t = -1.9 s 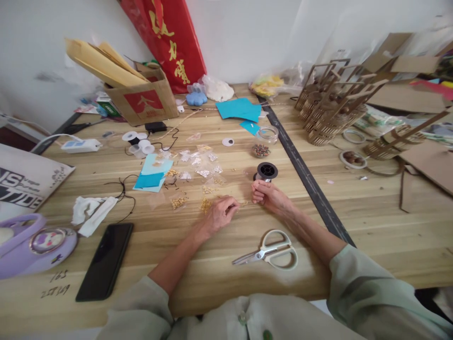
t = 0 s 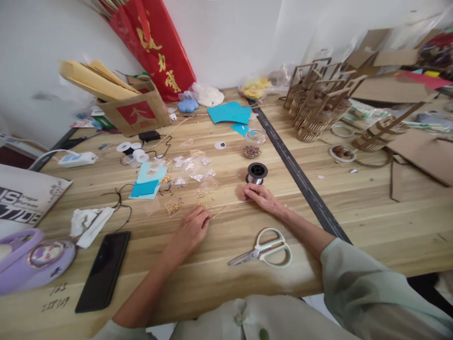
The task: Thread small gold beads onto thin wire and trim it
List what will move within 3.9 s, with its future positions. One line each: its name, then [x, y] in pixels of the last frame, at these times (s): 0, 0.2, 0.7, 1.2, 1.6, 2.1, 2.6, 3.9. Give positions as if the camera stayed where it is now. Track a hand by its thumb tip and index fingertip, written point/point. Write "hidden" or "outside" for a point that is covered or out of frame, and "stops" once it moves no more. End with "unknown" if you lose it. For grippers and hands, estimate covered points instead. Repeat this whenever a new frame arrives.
thin wire with gold beads: [222, 210] [220, 211] [222, 215] [224, 216] [228, 215] [236, 214] [235, 215] [224, 215]
left hand: [207, 219]/[211, 223] [202, 224]/[206, 228] [198, 224]/[204, 225] [196, 227]/[202, 229] [223, 218]/[223, 217] [231, 216]/[230, 217] [230, 216]/[229, 218] [219, 219]/[219, 222]
right hand: [245, 192]/[245, 199] [244, 196]/[244, 203] [243, 202]/[242, 207] [241, 202]/[243, 206] [245, 204]/[241, 202] [252, 196]/[247, 196] [261, 207]/[250, 195] [234, 212]/[234, 215]

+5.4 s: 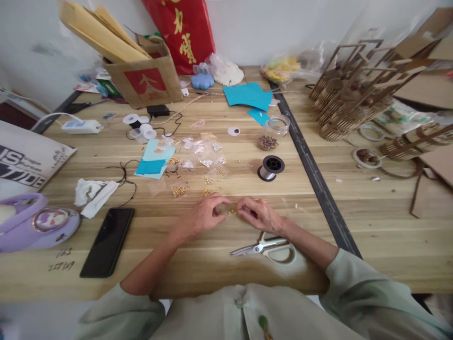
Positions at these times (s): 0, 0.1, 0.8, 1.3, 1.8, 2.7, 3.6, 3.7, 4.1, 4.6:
left hand: [226, 216]/[232, 206] [231, 216]/[236, 208] [239, 209]/[240, 208] stops

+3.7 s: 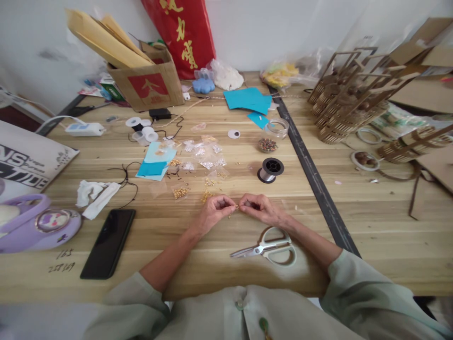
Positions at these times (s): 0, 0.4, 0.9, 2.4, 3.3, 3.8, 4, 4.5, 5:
white-handled scissors: [265, 248] [265, 248] [265, 248] [265, 248] [265, 248] [263, 249] [268, 254] [271, 235] [262, 233]
thin wire with gold beads: [238, 207] [238, 209] [237, 209] [244, 205] [230, 211] [221, 215] stops
left hand: [239, 209]/[236, 209] [239, 211]/[236, 208] [238, 208]/[236, 208] [249, 211]/[244, 209] [237, 206]/[235, 206] [228, 208]/[226, 208] [227, 207]/[225, 206] [225, 207]/[225, 205] [225, 207]/[220, 203]
right hand: [240, 208]/[241, 211] [241, 207]/[241, 210] [243, 208]/[242, 212] [253, 191]/[255, 200] [276, 212]/[268, 196] [283, 256]/[258, 240] [286, 261]/[263, 244] [265, 251]/[259, 223] [257, 248]/[252, 229]

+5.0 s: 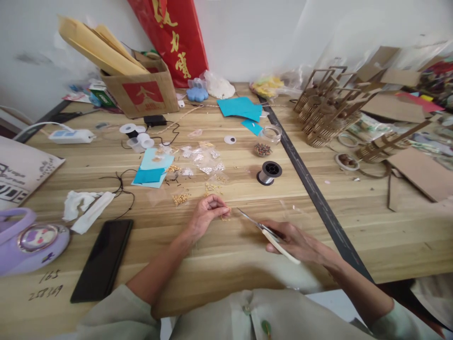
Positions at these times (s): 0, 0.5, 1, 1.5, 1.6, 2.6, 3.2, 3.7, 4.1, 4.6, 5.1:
white-handled scissors: [268, 233] [257, 229] [257, 228] [258, 227] [258, 227] [256, 224] [250, 222] [249, 223] [248, 223] [260, 230] [260, 235]
thin wire with gold beads: [226, 216] [227, 216] [227, 217] [228, 217] [228, 217] [224, 218] [223, 216] [222, 216] [222, 216] [213, 210] [219, 210]
left hand: [229, 210]/[223, 207] [232, 213]/[222, 210] [234, 215]/[219, 210] [234, 216]/[220, 210] [234, 216]/[220, 211] [231, 217]/[222, 208] [229, 217]/[220, 207] [229, 217]/[220, 208] [230, 217]/[221, 208] [218, 202]/[217, 197] [227, 203]/[223, 201]
right hand: [264, 248]/[256, 231] [254, 244]/[249, 230] [254, 240]/[246, 226] [254, 239]/[245, 225] [253, 239]/[245, 226] [255, 234]/[243, 215] [250, 230]/[241, 216] [250, 232]/[241, 219] [249, 233]/[239, 219] [264, 235]/[261, 229] [246, 223]/[241, 215]

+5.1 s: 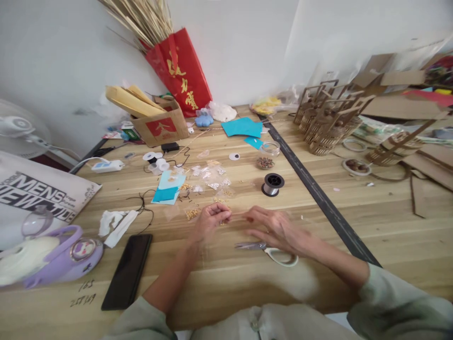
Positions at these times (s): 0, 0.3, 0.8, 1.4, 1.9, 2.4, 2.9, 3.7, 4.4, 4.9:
thin wire with gold beads: [225, 221] [229, 219] [233, 219] [228, 227] [231, 229] [232, 226] [237, 223] [235, 222] stops
left hand: [232, 214]/[229, 213] [235, 215]/[231, 214] [229, 223]/[228, 225] [217, 231]/[216, 234] [223, 233]/[223, 234] [224, 228]/[226, 227] [232, 228]/[232, 231] [220, 228]/[219, 230] [218, 230]/[215, 231] [216, 225]/[215, 226]
right hand: [250, 233]/[246, 225] [233, 215]/[235, 215] [240, 216]/[244, 220] [243, 222]/[243, 225] [245, 226]/[246, 229] [243, 223]/[245, 226] stops

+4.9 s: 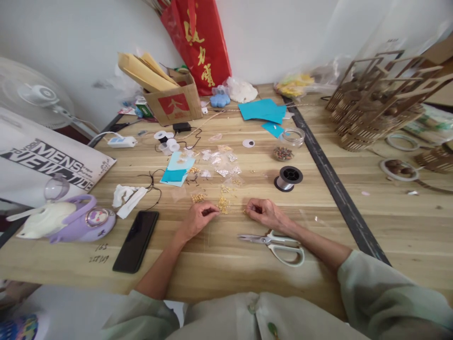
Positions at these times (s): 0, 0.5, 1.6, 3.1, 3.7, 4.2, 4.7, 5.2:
thin wire with gold beads: [239, 210] [238, 211] [236, 213] [253, 204] [250, 200] [252, 202] [252, 204] [248, 213]
left hand: [220, 213]/[219, 214] [218, 217]/[216, 220] [218, 222]/[214, 223] [246, 214]/[245, 217] [246, 213]/[244, 214] [247, 213]/[244, 214] [247, 213]/[246, 215] [247, 215]/[248, 216]
right hand: [247, 212]/[250, 216] [248, 213]/[250, 217] [248, 216]/[250, 218] [264, 200]/[260, 201] [265, 195]/[261, 197] [267, 194]/[264, 197] [263, 198]/[263, 199] [252, 215]/[253, 213]

